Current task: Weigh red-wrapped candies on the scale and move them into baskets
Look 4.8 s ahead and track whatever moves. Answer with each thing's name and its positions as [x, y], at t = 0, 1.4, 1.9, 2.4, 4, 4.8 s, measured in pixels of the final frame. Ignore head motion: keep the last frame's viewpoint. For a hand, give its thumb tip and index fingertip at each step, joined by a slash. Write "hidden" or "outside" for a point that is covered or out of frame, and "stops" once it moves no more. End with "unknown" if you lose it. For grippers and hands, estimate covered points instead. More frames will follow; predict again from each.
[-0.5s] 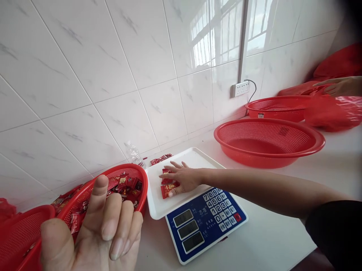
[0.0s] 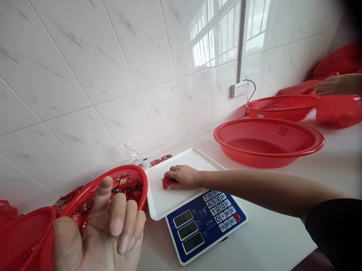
handful of red-wrapped candies: [168, 181] [196, 145] [214, 145] [232, 144] stops
left hand: [60, 220]/[105, 181] [56, 223]/[101, 183] [59, 222]/[103, 184] [148, 231]/[168, 203] [143, 196]/[142, 196] [128, 178]/[121, 184]
right hand: [169, 189]/[165, 179] [192, 150]/[193, 147] [228, 139]/[233, 135] [217, 144]/[220, 149] [213, 173]/[207, 172] [213, 172]/[208, 171]

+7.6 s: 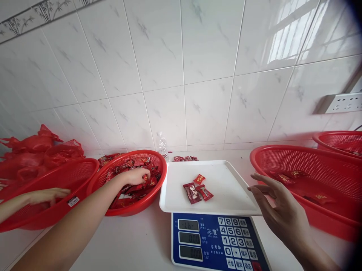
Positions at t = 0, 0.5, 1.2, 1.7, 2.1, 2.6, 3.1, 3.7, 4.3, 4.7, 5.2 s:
pair of dark red candies: [197, 193] [197, 193] [197, 193] [204, 192] [205, 195] stops
bunch of bright red candy packets: [145, 178] [159, 156] [194, 182] [191, 179] [204, 174] stops
dark red candy packet with gold print: hidden hidden hidden hidden hidden hidden hidden hidden [189, 196] [190, 193] [195, 191]
left hand: [143, 182]/[148, 181] [161, 159]/[160, 156] [189, 179]/[193, 178] [211, 206]/[207, 182] [160, 166]/[160, 165] [156, 189]/[155, 184] [158, 177]/[158, 174] [202, 192]/[198, 173] [199, 188]/[200, 176] [195, 202]/[196, 187] [188, 197]/[202, 185]
right hand: [253, 189]/[252, 176] [253, 189]/[251, 176] [254, 188]/[250, 178] [252, 189]/[247, 178] [253, 190]/[247, 179] [249, 190]/[243, 180] [249, 190]/[243, 182] [247, 190]/[241, 183] [225, 210]/[217, 191] [221, 217]/[212, 196] [224, 210]/[216, 194]

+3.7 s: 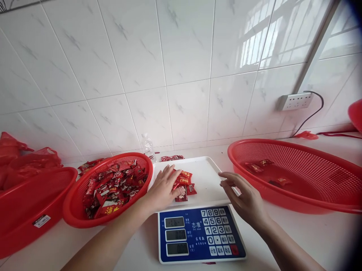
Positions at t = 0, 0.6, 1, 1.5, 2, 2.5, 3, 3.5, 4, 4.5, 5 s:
dark red candy packet with gold print: hidden [174, 195] [174, 191] [178, 189] [198, 209] [188, 183] [181, 186] [182, 187] [183, 185] stops
left hand: [185, 189]/[182, 171] [182, 186]/[184, 174] [179, 199]/[180, 185] [172, 196]/[184, 182] [194, 217]/[199, 207] [182, 186]/[189, 184] [174, 185]/[186, 185] [180, 199]/[186, 185] [182, 196]/[187, 184] [176, 187]/[185, 184] [178, 187]/[183, 185]
right hand: [224, 182]/[218, 176] [206, 203]/[199, 186] [203, 210]/[195, 192] [205, 203]/[198, 189] [209, 209]/[199, 199] [212, 199]/[205, 194] [212, 197]/[203, 193] [200, 212]/[195, 196] [201, 212]/[198, 202] [204, 203]/[198, 194] [204, 204]/[197, 195]

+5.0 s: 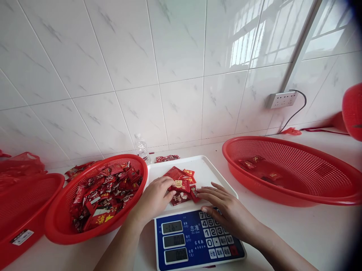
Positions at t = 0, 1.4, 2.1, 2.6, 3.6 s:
small orange-red candy: [189, 173] [189, 173] [189, 173] [136, 161] hidden
left hand: [175, 190]/[179, 187] [83, 155]/[78, 156] [173, 173]/[175, 163] [138, 159]/[144, 160] [135, 201]/[139, 192]
right hand: [202, 207]/[195, 197] [210, 205]/[203, 196] [208, 202]/[201, 197] [209, 200]/[202, 197] [207, 203]/[200, 198]

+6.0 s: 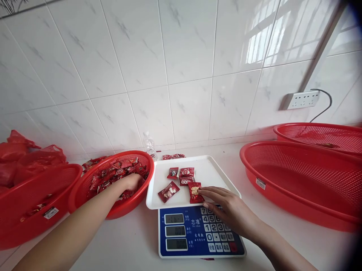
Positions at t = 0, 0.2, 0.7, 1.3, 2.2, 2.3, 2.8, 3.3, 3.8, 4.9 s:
handful of dark red candies: [179, 179] [179, 179] [179, 179] [179, 179] [179, 179] [179, 179] [173, 179] [202, 149] [273, 156] hidden
red candy with gold emblem: [196, 193] [195, 192] [191, 192] [191, 179] [184, 178] [198, 177] [198, 177] [198, 177] [198, 177] hidden
dark red candy with white print: hidden [140, 171] [148, 166] [138, 165] [142, 170] [142, 170] [143, 172] [146, 172] [153, 174] [174, 182]
left hand: [148, 174]/[143, 177] [148, 165]/[145, 164] [149, 156]/[147, 154] [139, 156]/[138, 155] [143, 159]/[143, 156] [143, 159]/[143, 156] [145, 160]/[145, 157] [147, 160]/[146, 157] [157, 163]/[153, 160] [173, 176]/[175, 173]
right hand: [205, 201]/[196, 193] [205, 201]/[196, 194] [196, 199]/[189, 181] [196, 178]/[189, 171] [186, 170]/[182, 162] [178, 177]/[177, 164] [169, 187]/[167, 177] [200, 152]/[201, 146] [264, 154]/[272, 156] [247, 162]/[245, 157]

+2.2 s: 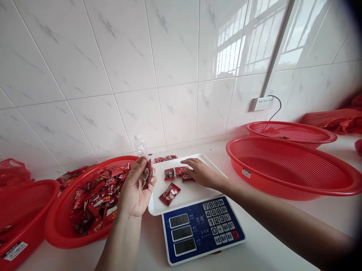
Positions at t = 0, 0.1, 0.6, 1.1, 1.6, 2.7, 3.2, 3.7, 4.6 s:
handful of dark red candies: [175, 179] [175, 179] [171, 181] [198, 148] [255, 149] hidden [270, 170] stops
red candy with gold emblem: [188, 177] [203, 173] [203, 173] [203, 173] [203, 173] hidden hidden hidden hidden
dark red candy with white print: [147, 174] [146, 174] [148, 176] [150, 175] [158, 177] [178, 182] [183, 183] stops
left hand: [146, 162]/[145, 158] [147, 162]/[145, 159] [149, 162]/[148, 159] [151, 162]/[149, 159] [162, 164]/[156, 162] [176, 177]/[177, 173] [163, 183]/[167, 178] [131, 211]/[132, 203] [129, 205]/[136, 198]
right hand: [184, 169]/[179, 163] [178, 177]/[174, 165] [170, 189]/[166, 179] [197, 151]/[197, 145] [248, 147]/[253, 149] [237, 155]/[233, 152] [191, 207]/[182, 193] [204, 200]/[197, 191] [207, 200]/[199, 193]

